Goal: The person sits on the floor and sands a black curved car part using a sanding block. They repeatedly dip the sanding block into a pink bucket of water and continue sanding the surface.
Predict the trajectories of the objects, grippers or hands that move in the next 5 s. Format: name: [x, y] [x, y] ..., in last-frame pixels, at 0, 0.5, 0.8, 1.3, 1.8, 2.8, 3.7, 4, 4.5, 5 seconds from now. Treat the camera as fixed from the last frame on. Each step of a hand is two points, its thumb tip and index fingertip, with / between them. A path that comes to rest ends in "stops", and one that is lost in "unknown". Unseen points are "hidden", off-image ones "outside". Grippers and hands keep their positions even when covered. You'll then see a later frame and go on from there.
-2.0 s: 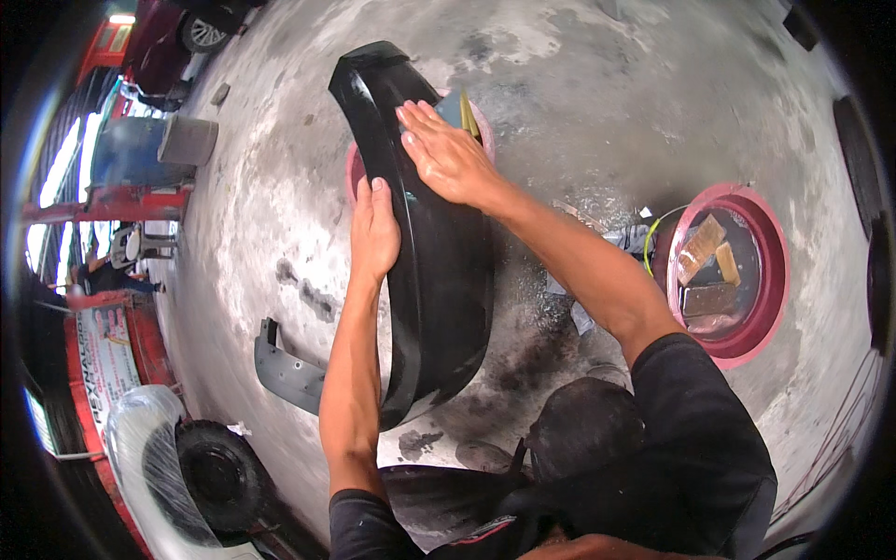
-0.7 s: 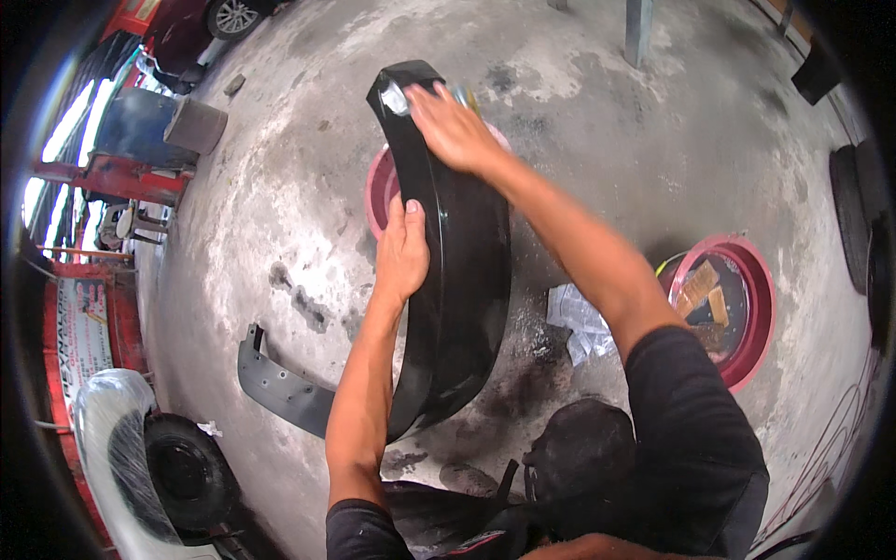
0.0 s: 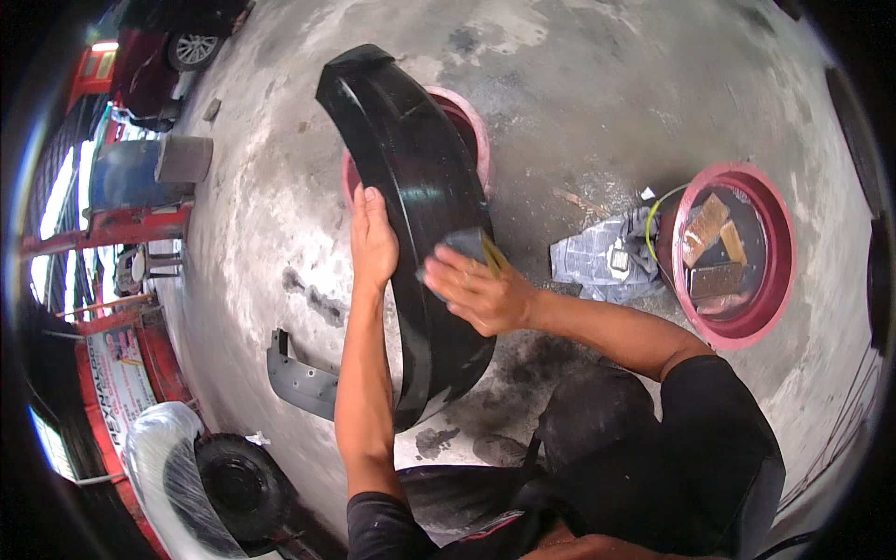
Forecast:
black curved car fender flare: [431, 245] [435, 292] [432, 266] [439, 273] [439, 269] [442, 275] [438, 273] [443, 264] [430, 292] [447, 263]
grey sandpaper sanding pad: [469, 252] [461, 179] [497, 243] [473, 121] [483, 142] [457, 124] [470, 150] [443, 111] [449, 172] [432, 103]
right hand: [441, 280]/[417, 246] [443, 235]/[427, 200] [456, 253]/[454, 215] [434, 142]/[440, 122] [435, 154]/[438, 129] [406, 147]/[412, 130] [441, 191]/[430, 157] [411, 166]/[403, 127] [403, 199]/[398, 163] [390, 160]/[380, 124]

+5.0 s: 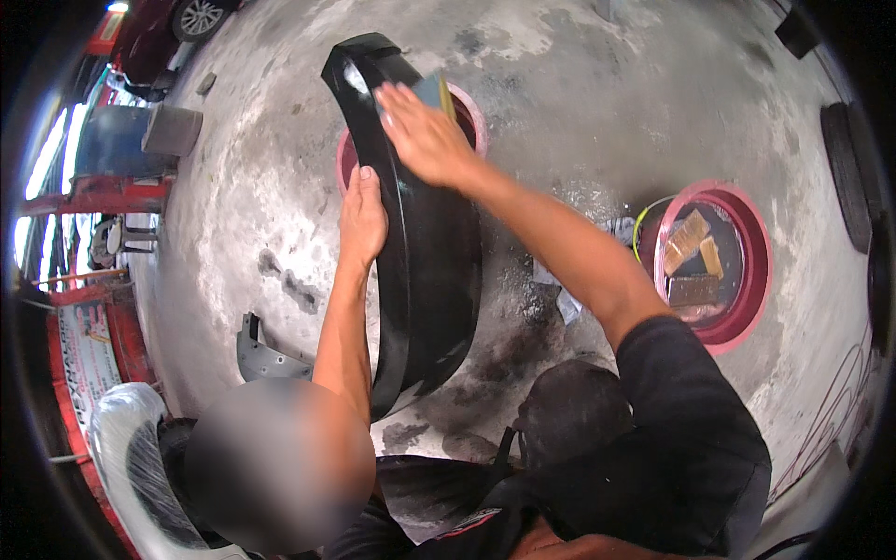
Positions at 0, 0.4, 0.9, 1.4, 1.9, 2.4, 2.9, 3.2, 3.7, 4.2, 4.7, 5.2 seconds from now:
black curved car fender flare: [428, 255] [418, 268] [413, 273] [410, 273] [420, 258] [423, 247] [418, 263] [422, 261] [416, 273] [408, 262] [418, 280] [407, 282]
grey sandpaper sanding pad: [431, 95] [460, 157] [483, 202] [488, 212] [462, 100] [444, 103] [429, 126] [426, 125] [439, 149] [467, 209] [490, 287] [485, 267]
left hand: [361, 173]/[356, 167] [354, 176]/[353, 168] [338, 173]/[343, 168] [335, 176]/[340, 171] [352, 174]/[350, 170] [362, 175]/[361, 170] [357, 174]/[359, 167] [356, 179]/[359, 169] [356, 177]/[359, 169] [348, 183]/[353, 176] [375, 171]/[343, 160] [405, 172]/[340, 143]
right hand: [384, 147]/[378, 111] [431, 222]/[418, 186] [448, 249]/[455, 208] [442, 239]/[452, 199] [416, 120]/[423, 99] [408, 127]/[409, 102] [394, 173]/[389, 137] [387, 177]/[385, 138] [395, 184]/[398, 147] [419, 222]/[422, 182] [435, 285]/[459, 253] [438, 279]/[462, 249]

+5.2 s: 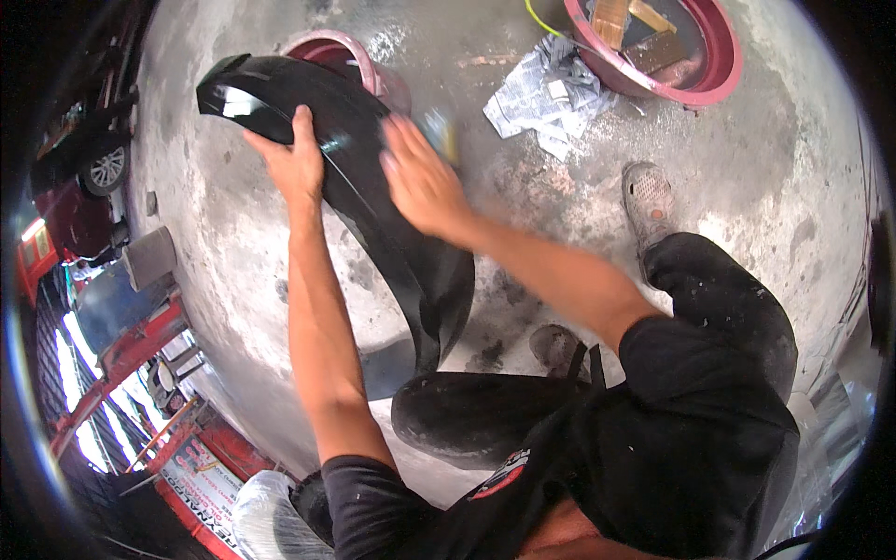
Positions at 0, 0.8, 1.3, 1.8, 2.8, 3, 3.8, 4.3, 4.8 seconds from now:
black curved car fender flare: [378, 199] [350, 183] [362, 165] [363, 189] [357, 194] [359, 198] [380, 200] [352, 193] [386, 168]
grey sandpaper sanding pad: [435, 137] [405, 152] [416, 183] [406, 94] [412, 127] [393, 107] [322, 76] [369, 100] [329, 40]
left hand: [307, 105]/[251, 128] [270, 134]/[250, 135] [265, 138]/[251, 131] [268, 132]/[253, 128] [278, 118]/[266, 128] [273, 126]/[266, 135] [270, 145]/[260, 139] [263, 150]/[257, 149] [276, 130]/[269, 129]
right hand: [398, 174]/[403, 134] [364, 201]/[354, 162] [375, 225]/[359, 190] [369, 141]/[375, 107] [377, 184]/[377, 144] [354, 150]/[346, 112] [285, 127]/[279, 98] [327, 139]/[324, 107] [281, 67]/[292, 58]

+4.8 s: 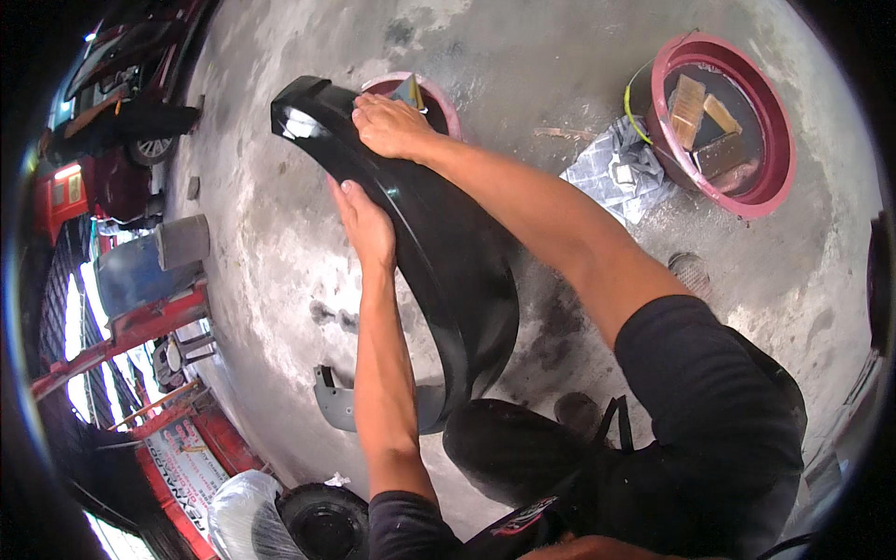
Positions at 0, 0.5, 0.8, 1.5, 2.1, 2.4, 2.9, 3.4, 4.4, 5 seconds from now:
black curved car fender flare: [448, 238] [442, 242] [433, 251] [431, 256] [429, 255] [430, 254] [427, 250] [429, 248] [444, 259] [425, 241]
grey sandpaper sanding pad: [403, 95] [383, 96] [506, 319] [516, 294] [508, 242] [503, 226] [503, 273] [493, 304] [372, 109] [473, 260]
left hand: [345, 182]/[334, 176] [345, 182]/[334, 174] [335, 190]/[327, 183] [327, 197]/[332, 187] [328, 198]/[333, 189] [328, 195]/[335, 186] [327, 199]/[331, 191] [329, 197]/[331, 188] [342, 186]/[345, 175] [336, 196]/[335, 187]
right hand: [355, 116]/[363, 105] [340, 136]/[340, 111] [472, 349]/[468, 320] [477, 298]/[486, 266] [470, 271]/[475, 236] [461, 255]/[468, 217] [465, 305]/[459, 270] [461, 339]/[452, 313] [326, 154]/[325, 127] [450, 314]/[431, 279]

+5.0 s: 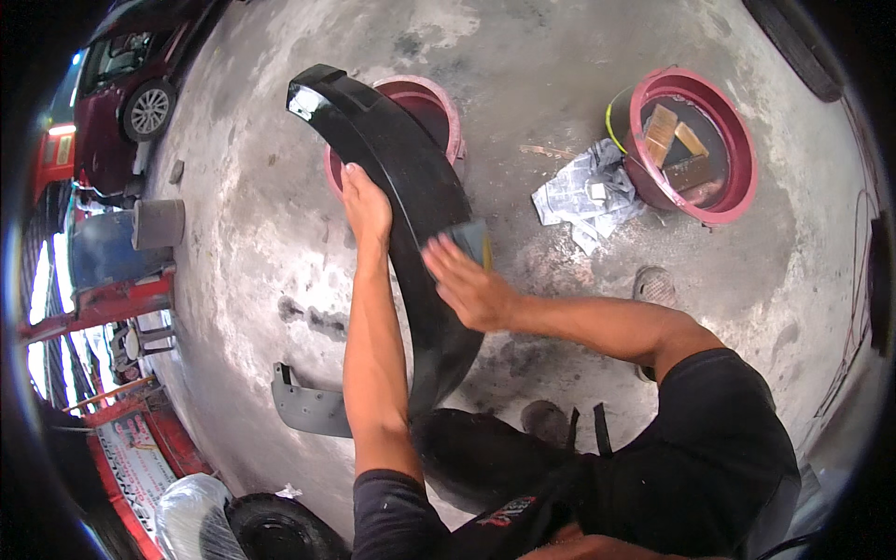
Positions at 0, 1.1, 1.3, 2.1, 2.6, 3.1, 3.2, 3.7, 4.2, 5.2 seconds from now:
black curved car fender flare: [423, 224] [421, 243] [425, 238] [433, 244] [423, 255] [440, 250] [441, 254] [412, 251] [421, 242] [421, 242]
grey sandpaper sanding pad: [469, 242] [662, 133] [637, 92] [378, 87] [479, 167] [670, 69] hidden hidden hidden [643, 61]
left hand: [350, 165]/[347, 161] [439, 291]/[401, 275] [386, 245]/[399, 246] [378, 235]/[405, 238] [380, 234]/[365, 231] [459, 199]/[359, 175] [453, 200]/[352, 178] [378, 121]/[338, 102] [521, 291]/[495, 255] [617, 220]/[600, 195]
right hand: [440, 291]/[427, 255] [666, 121]/[658, 121] [641, 69]/[634, 75] [352, 98]/[354, 93] [485, 222]/[458, 199] [641, 65]/[644, 72] [636, 67]/[641, 78] [632, 68]/[638, 79] [633, 66]/[639, 79] [626, 67]/[625, 61]

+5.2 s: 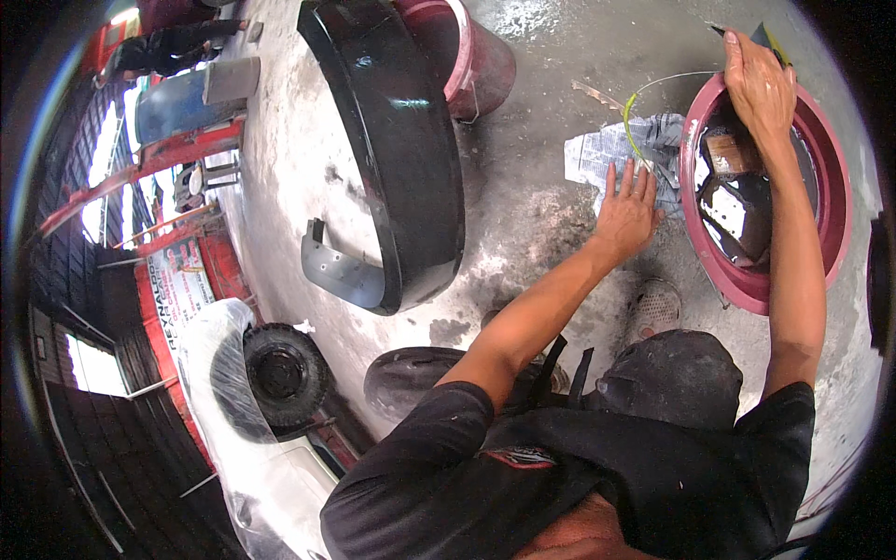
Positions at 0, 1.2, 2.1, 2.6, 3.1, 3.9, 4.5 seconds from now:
grey sandpaper sanding pad: [757, 45] [768, 149] [758, 137] [769, 146] [365, 185] [397, 240] [449, 266]
left hand: [658, 211]/[651, 174] [461, 283]/[454, 229] [437, 291]/[427, 240] [446, 287]/[440, 242] [406, 235]/[405, 198] [373, 237]/[386, 223] [425, 253]/[429, 238]
right hand: [729, 40]/[735, 33] [773, 161]/[766, 133] [752, 152]/[747, 131] [774, 121]/[781, 130] [343, 175]/[353, 161] [419, 258]/[412, 242] [425, 244]/[427, 231]

